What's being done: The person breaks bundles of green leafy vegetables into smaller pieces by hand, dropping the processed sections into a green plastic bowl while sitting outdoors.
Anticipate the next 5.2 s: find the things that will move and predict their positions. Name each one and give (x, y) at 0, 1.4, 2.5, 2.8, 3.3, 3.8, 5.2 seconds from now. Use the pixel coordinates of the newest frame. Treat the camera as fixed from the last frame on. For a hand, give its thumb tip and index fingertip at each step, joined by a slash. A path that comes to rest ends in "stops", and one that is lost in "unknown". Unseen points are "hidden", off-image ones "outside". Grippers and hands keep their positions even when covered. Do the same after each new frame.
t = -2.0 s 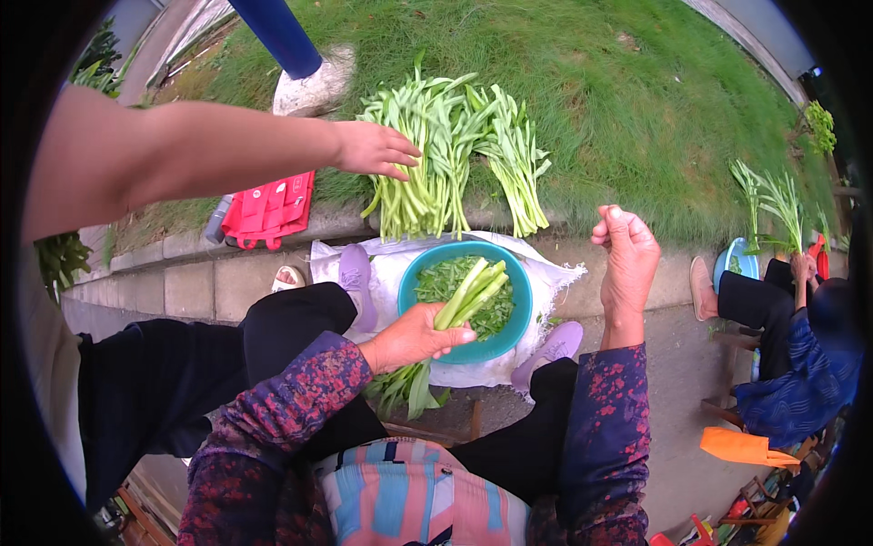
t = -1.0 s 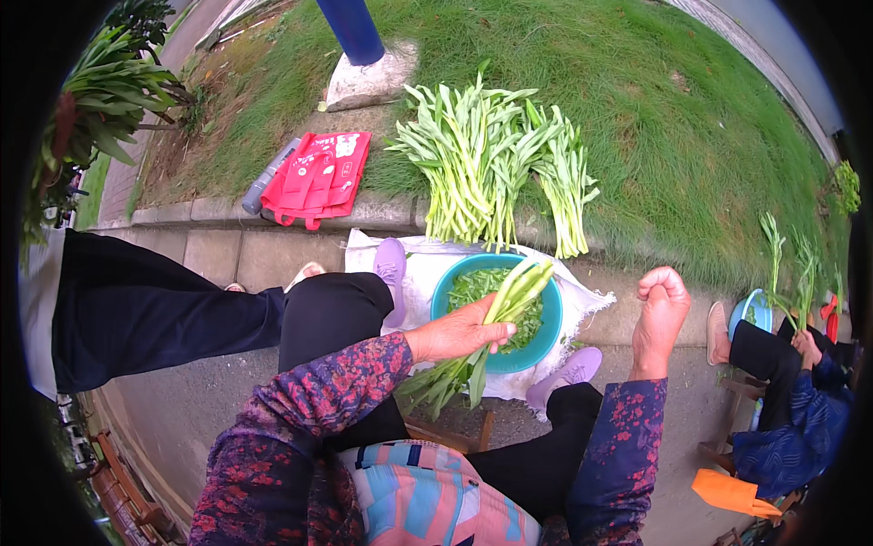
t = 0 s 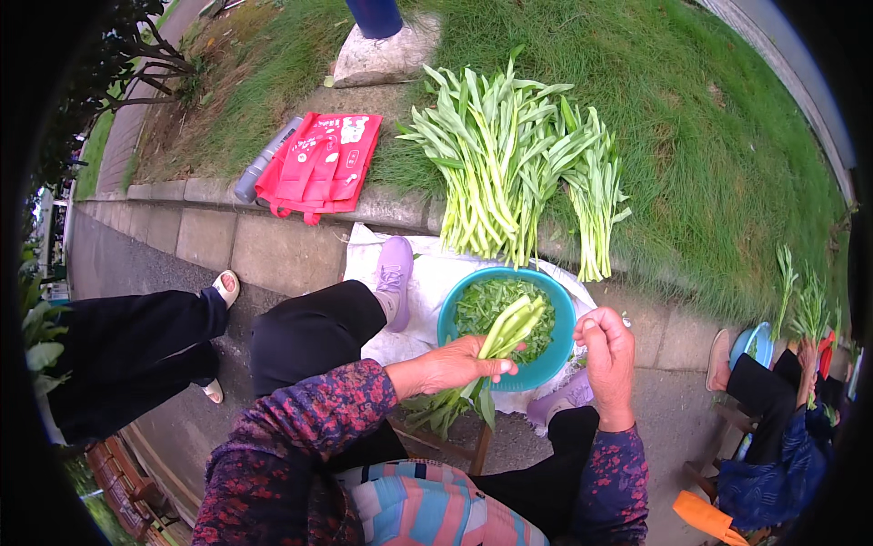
bunch of green leafy stalks: (483, 359) (493, 352) (467, 316) (463, 319) (456, 314) (451, 306) (513, 374)
left hand: (515, 367)/(525, 351) (516, 350)/(520, 350) (489, 341)/(518, 324) (491, 342)/(516, 328) (491, 336)/(515, 322) (495, 314)/(502, 301) (537, 355)/(549, 351)
right hand: (586, 320)/(579, 325) (593, 326)/(590, 319) (574, 352)/(573, 349) (570, 355)/(569, 351) (569, 342)/(569, 341) (637, 310)/(633, 308) (550, 319)/(547, 319)

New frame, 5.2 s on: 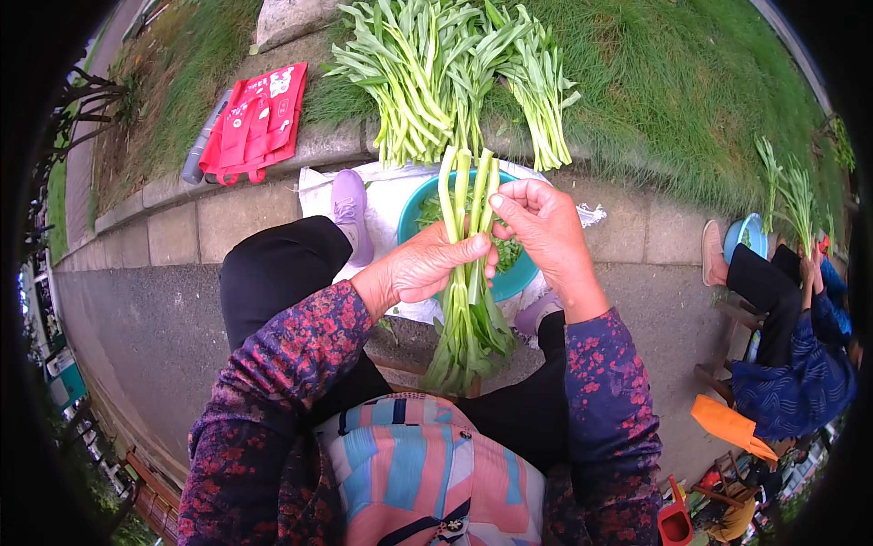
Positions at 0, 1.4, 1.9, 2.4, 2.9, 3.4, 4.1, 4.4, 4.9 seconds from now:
bunch of green leafy stalks: (465, 266) (399, 214) (399, 209) (435, 222) (448, 245) (454, 243) (456, 241) (455, 246) (438, 224)
left hand: (484, 235)/(504, 235) (449, 229)/(477, 201) (449, 223)/(472, 194) (441, 181)/(443, 157) (447, 186)/(477, 172) (458, 194)/(485, 180) (461, 192)/(478, 184) (464, 194)/(470, 200) (412, 161)/(432, 159)
right hand: (495, 198)/(495, 201) (538, 230)/(542, 226) (533, 215)/(542, 214) (602, 178)/(605, 188) (575, 200)/(563, 174) (466, 242)/(471, 226) (471, 242)/(464, 232) (461, 256)/(462, 251) (545, 199)/(536, 197)

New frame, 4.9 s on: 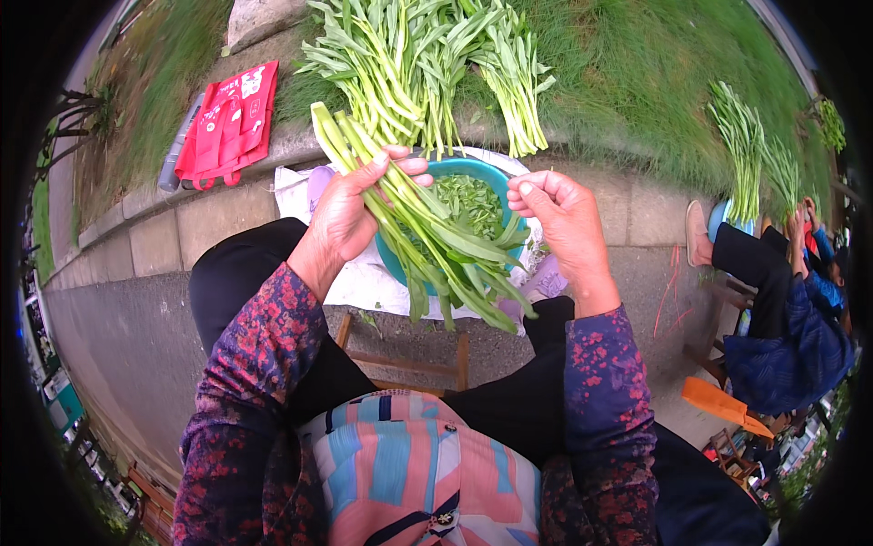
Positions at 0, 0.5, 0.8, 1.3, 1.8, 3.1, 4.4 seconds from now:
bunch of green leafy stalks: (412, 216) (411, 225) (415, 233) (417, 220) (401, 219) (416, 171) (465, 221)
left hand: (383, 154)/(404, 151) (377, 162)/(394, 155) (378, 160)/(395, 155) (409, 171)/(416, 165) (411, 191)/(415, 183) (400, 100)/(410, 95) (500, 227)/(509, 212)
right hand: (521, 185)/(511, 183) (440, 229)/(450, 224) (455, 231)/(451, 229) (478, 221)/(477, 222) (481, 222)/(478, 225) (533, 191)/(533, 192) (492, 173)/(493, 175)

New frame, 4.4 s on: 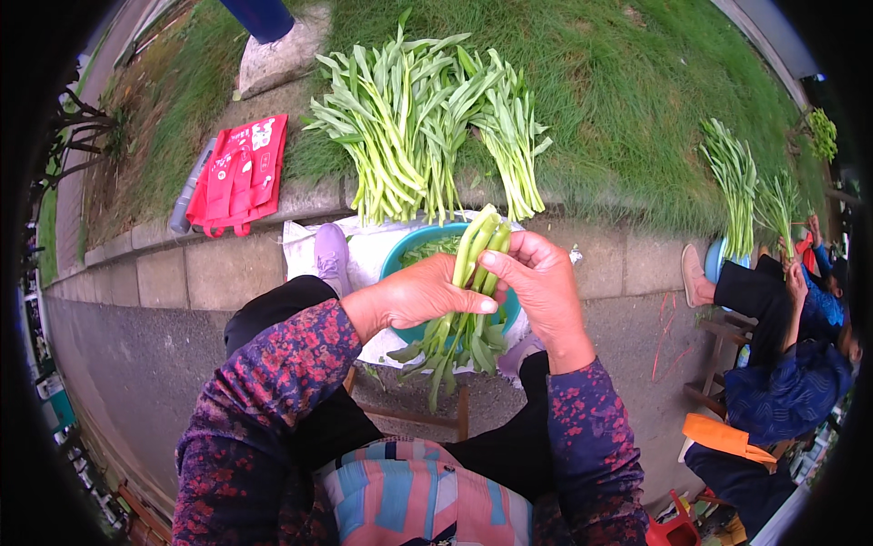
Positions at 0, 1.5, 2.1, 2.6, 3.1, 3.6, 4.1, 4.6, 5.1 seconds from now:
bunch of green leafy stalks: (464, 298) (483, 306) (539, 276) (536, 275) (535, 280) (542, 286) (570, 289) (529, 296) (452, 301)
left hand: (496, 303)/(505, 286) (512, 332)/(521, 289) (477, 229)/(482, 225) (470, 238)/(472, 244) (449, 259)/(444, 261) (432, 282)/(426, 281) (435, 277)/(422, 279) (476, 282)/(456, 284) (467, 282)/(479, 228)
right hand: (488, 254)/(490, 254) (474, 279)/(462, 260) (506, 245)/(510, 245) (505, 258)/(510, 247) (501, 272)/(500, 252) (502, 282)/(498, 272) (534, 252)/(534, 250) (553, 232)/(536, 232) (447, 257)/(436, 249)

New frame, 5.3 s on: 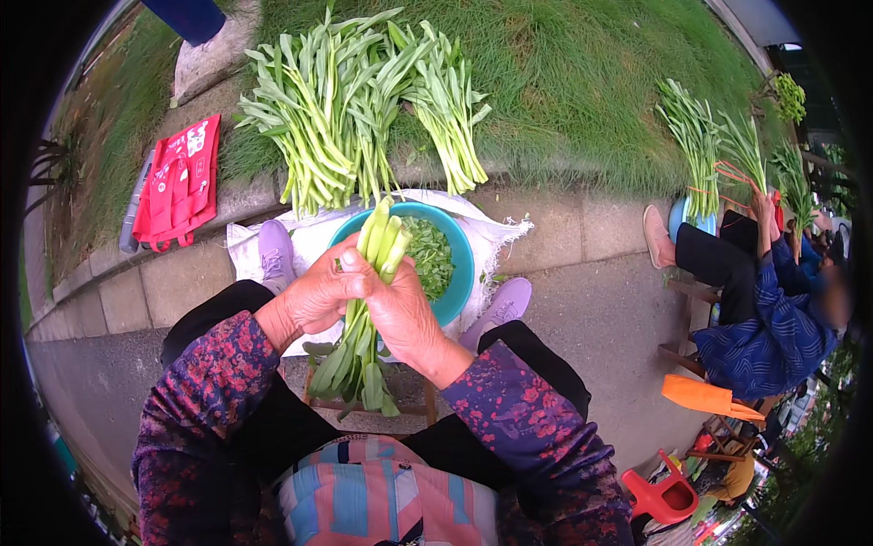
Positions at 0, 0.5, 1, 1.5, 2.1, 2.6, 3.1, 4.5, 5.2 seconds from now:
bunch of green leafy stalks: (368, 300) (382, 294) (374, 298) (367, 260) (363, 253) (358, 249) (347, 240) (362, 241) (349, 240)
left hand: (364, 279)/(395, 231) (384, 302)/(405, 241) (412, 278)/(427, 275) (380, 215)/(394, 215) (373, 200)/(384, 195) (371, 201)/(382, 193) (356, 205)/(371, 195) (335, 154)/(350, 163) (316, 172)/(336, 142)
right hand: (349, 257)/(341, 258) (361, 254)/(353, 258) (387, 232)/(384, 227) (421, 235)/(422, 234) (405, 260)/(412, 257) (415, 256)/(418, 255) (434, 241)/(435, 248) (429, 222)/(425, 219) (463, 236)/(456, 234)

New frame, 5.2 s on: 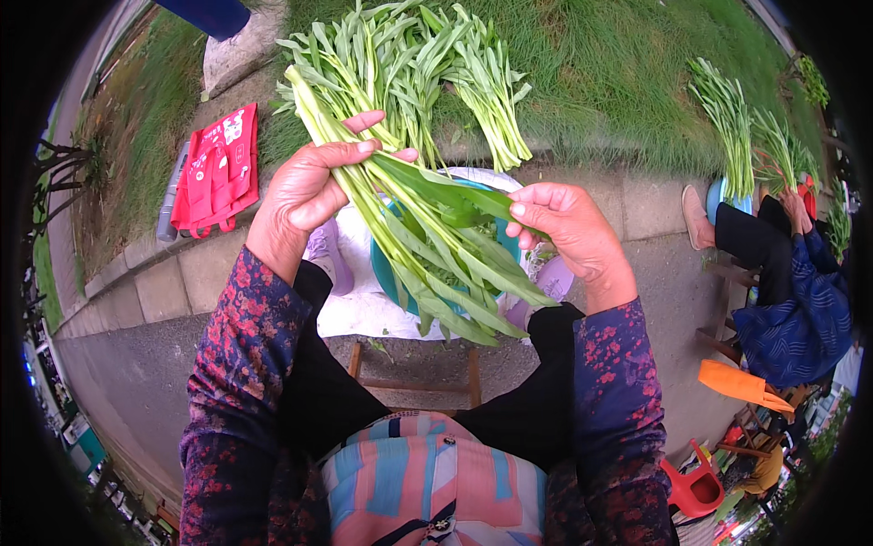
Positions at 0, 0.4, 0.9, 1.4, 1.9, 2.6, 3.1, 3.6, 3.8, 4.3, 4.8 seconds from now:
bunch of green leafy stalks: (402, 212) (409, 185) (403, 160) (408, 171) (390, 164) (375, 135) (380, 131) (394, 135) (397, 132) (393, 134) (404, 129)
left hand: (369, 145)/(385, 118) (338, 113)/(352, 114) (318, 105)/(335, 104) (325, 112)/(337, 112) (313, 102)/(327, 103) (293, 97)/(309, 94) (295, 93)/(307, 92) (303, 94)/(318, 90) (306, 94)/(321, 91) (309, 96)/(321, 94) (332, 88)/(329, 92)
right hand: (516, 207)/(508, 205) (589, 156)/(594, 145) (545, 171)/(553, 161) (550, 165)/(549, 170) (569, 154)/(569, 152) (425, 255)/(431, 235) (441, 236)/(443, 228) (477, 201)/(476, 195) (472, 194)/(471, 189) (469, 192)/(474, 194) (501, 191)/(505, 193)

